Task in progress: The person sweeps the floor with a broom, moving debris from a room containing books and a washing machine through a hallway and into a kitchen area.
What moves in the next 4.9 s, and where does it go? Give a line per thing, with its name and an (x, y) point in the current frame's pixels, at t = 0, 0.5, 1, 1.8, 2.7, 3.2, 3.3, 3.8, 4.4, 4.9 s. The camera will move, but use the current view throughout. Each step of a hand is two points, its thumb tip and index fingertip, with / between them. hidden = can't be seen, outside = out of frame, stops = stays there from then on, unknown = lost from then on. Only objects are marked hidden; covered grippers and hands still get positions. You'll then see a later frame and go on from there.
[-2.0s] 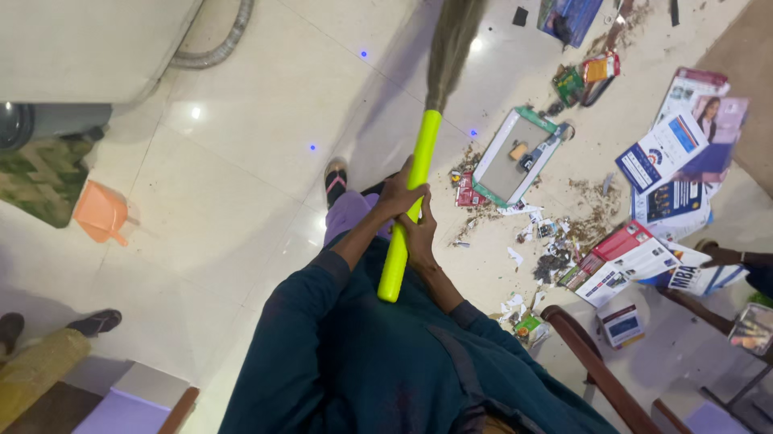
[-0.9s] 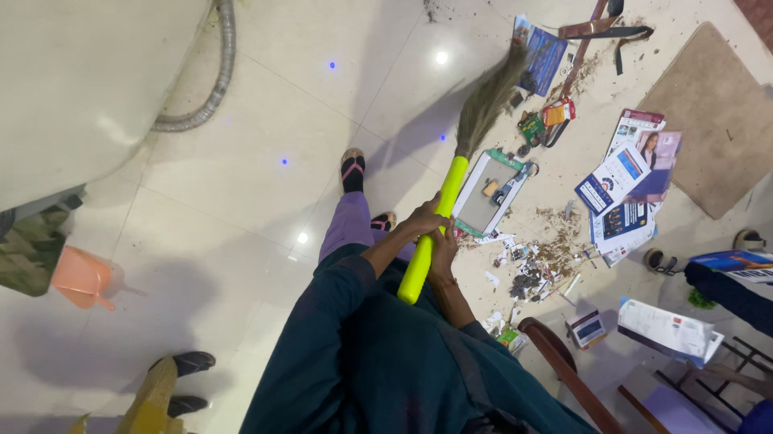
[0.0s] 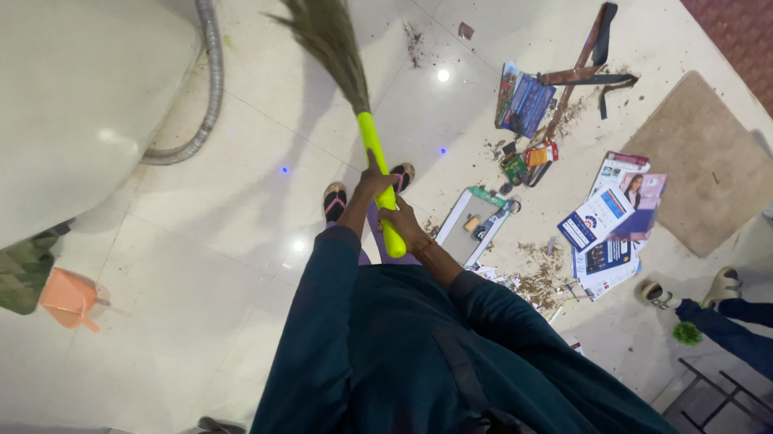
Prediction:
grass broom with neon yellow handle: (367, 123) (496, 159) (432, 96) (311, 275) outside outside outside outside outside outside
left hand: (400, 179)/(365, 148) (465, 222)/(464, 181) (436, 176)/(412, 140) (332, 249)/(336, 220) outside outside outside outside outside outside
right hand: (379, 216)/(377, 200) (435, 237)/(446, 220) (409, 230)/(411, 212) (341, 315)/(343, 302) outside outside outside outside outside outside

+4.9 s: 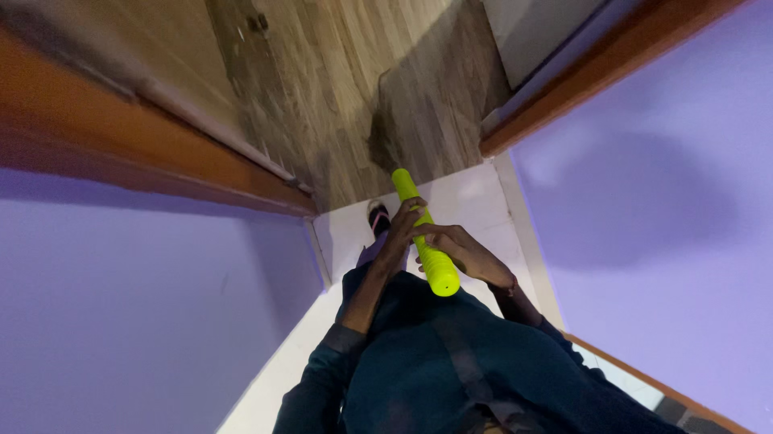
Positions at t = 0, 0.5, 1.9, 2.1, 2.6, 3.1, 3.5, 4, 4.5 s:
grass broom with neon yellow handle: (408, 193) outside outside outside outside outside outside outside outside
left hand: (420, 206)/(425, 196) outside/(430, 0) outside outside outside outside outside outside outside
right hand: (430, 230)/(410, 233) outside outside outside outside outside outside outside outside

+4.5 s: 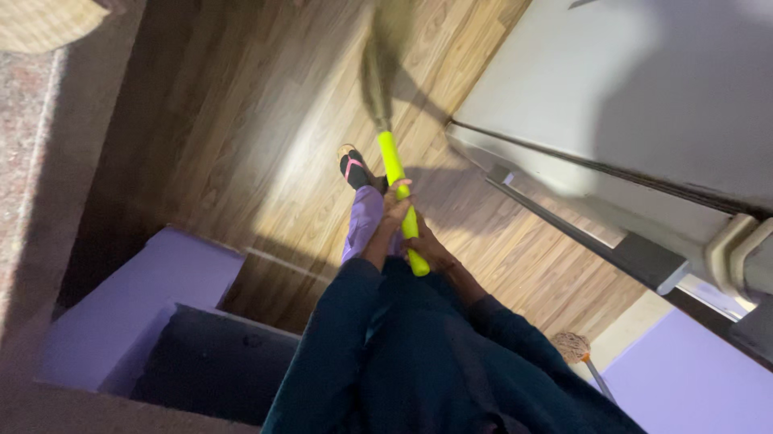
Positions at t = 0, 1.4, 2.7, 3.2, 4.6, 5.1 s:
grass broom with neon yellow handle: (388, 142) (338, 52) (286, 38) outside (271, 81) (349, 131)
left hand: (418, 196)/(415, 178) (387, 86)/(366, 68) (345, 19)/(303, 31) outside outside/(326, 54) (375, 57)/(376, 82)
right hand: (402, 244)/(408, 208) (395, 136)/(393, 99) (384, 54)/(349, 35) outside (395, 11)/(338, 6) (432, 45)/(393, 60)

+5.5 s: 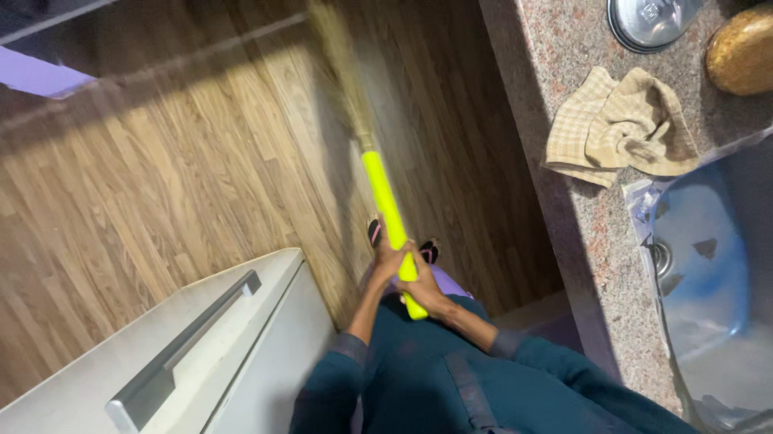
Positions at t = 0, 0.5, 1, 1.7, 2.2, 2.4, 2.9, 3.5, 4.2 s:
grass broom with neon yellow handle: (373, 164) (391, 223) (319, 183) (477, 183) (376, 118) (324, 131) (433, 133) (467, 112) (362, 87)
left hand: (411, 241)/(385, 212) (410, 266)/(404, 256) (363, 237)/(332, 221) (481, 211)/(474, 194) (406, 173)/(392, 163) (375, 175)/(349, 170) (448, 218)/(424, 180) (471, 146)/(462, 133) (401, 132)/(388, 129)
right hand: (395, 284)/(404, 240) (385, 301)/(387, 294) (355, 278)/(352, 244) (446, 215)/(456, 206) (393, 205)/(401, 172) (376, 204)/(371, 176) (419, 242)/(426, 225) (441, 144)/(441, 142) (396, 159)/(396, 143)

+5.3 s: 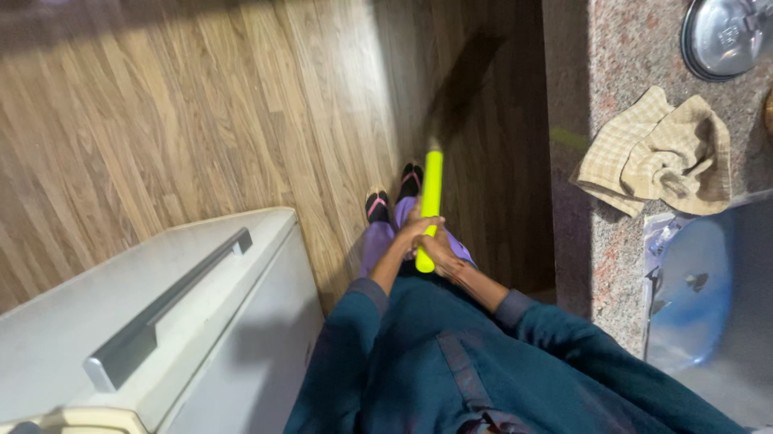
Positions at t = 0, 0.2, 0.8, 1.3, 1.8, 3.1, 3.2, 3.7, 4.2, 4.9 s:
grass broom with neon yellow handle: (434, 159) (379, 160) (381, 112) (361, 198) (268, 165) (280, 48) (270, 65) outside outside outside
left hand: (444, 218)/(433, 199) (407, 224)/(393, 209) (428, 199)/(391, 172) (384, 252)/(373, 233) (335, 211)/(300, 200) (342, 94)/(324, 94) (338, 99)/(316, 104) (367, 50)/(328, 34) outside (313, 15)/(268, 4)
right hand: (415, 241)/(421, 227) (389, 256)/(391, 245) (406, 234)/(409, 211) (362, 279)/(363, 265) (325, 244)/(323, 233) (339, 130)/(334, 112) (342, 133)/(337, 122) (353, 92)/(351, 76) (254, 17)/(257, 7) (299, 52)/(296, 40)

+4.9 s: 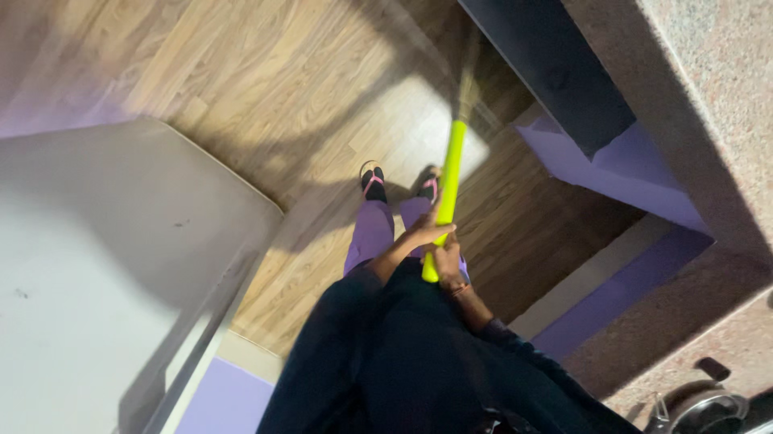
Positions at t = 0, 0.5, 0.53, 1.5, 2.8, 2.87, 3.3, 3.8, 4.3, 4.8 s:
grass broom with neon yellow handle: (458, 135) (389, 122) (379, 121) (385, 185) (457, 327) (455, 316) (432, 201) (422, 286) (452, 337) (411, 277)
left hand: (454, 225)/(439, 182) (421, 186)/(420, 183) (417, 183)/(408, 176) (443, 217)/(411, 208) (465, 280)/(466, 275) (466, 269)/(467, 267) (487, 163)/(477, 165) (480, 242)/(455, 262) (444, 302)/(451, 302) (460, 244)/(434, 268)
right hand: (427, 244)/(432, 230) (397, 222)/(394, 212) (397, 218)/(395, 205) (441, 254)/(435, 242) (514, 297)/(493, 298) (510, 289)/(493, 290) (532, 211)/(507, 201) (534, 286)/(503, 275) (466, 303)/(456, 297) (492, 255)/(493, 248)

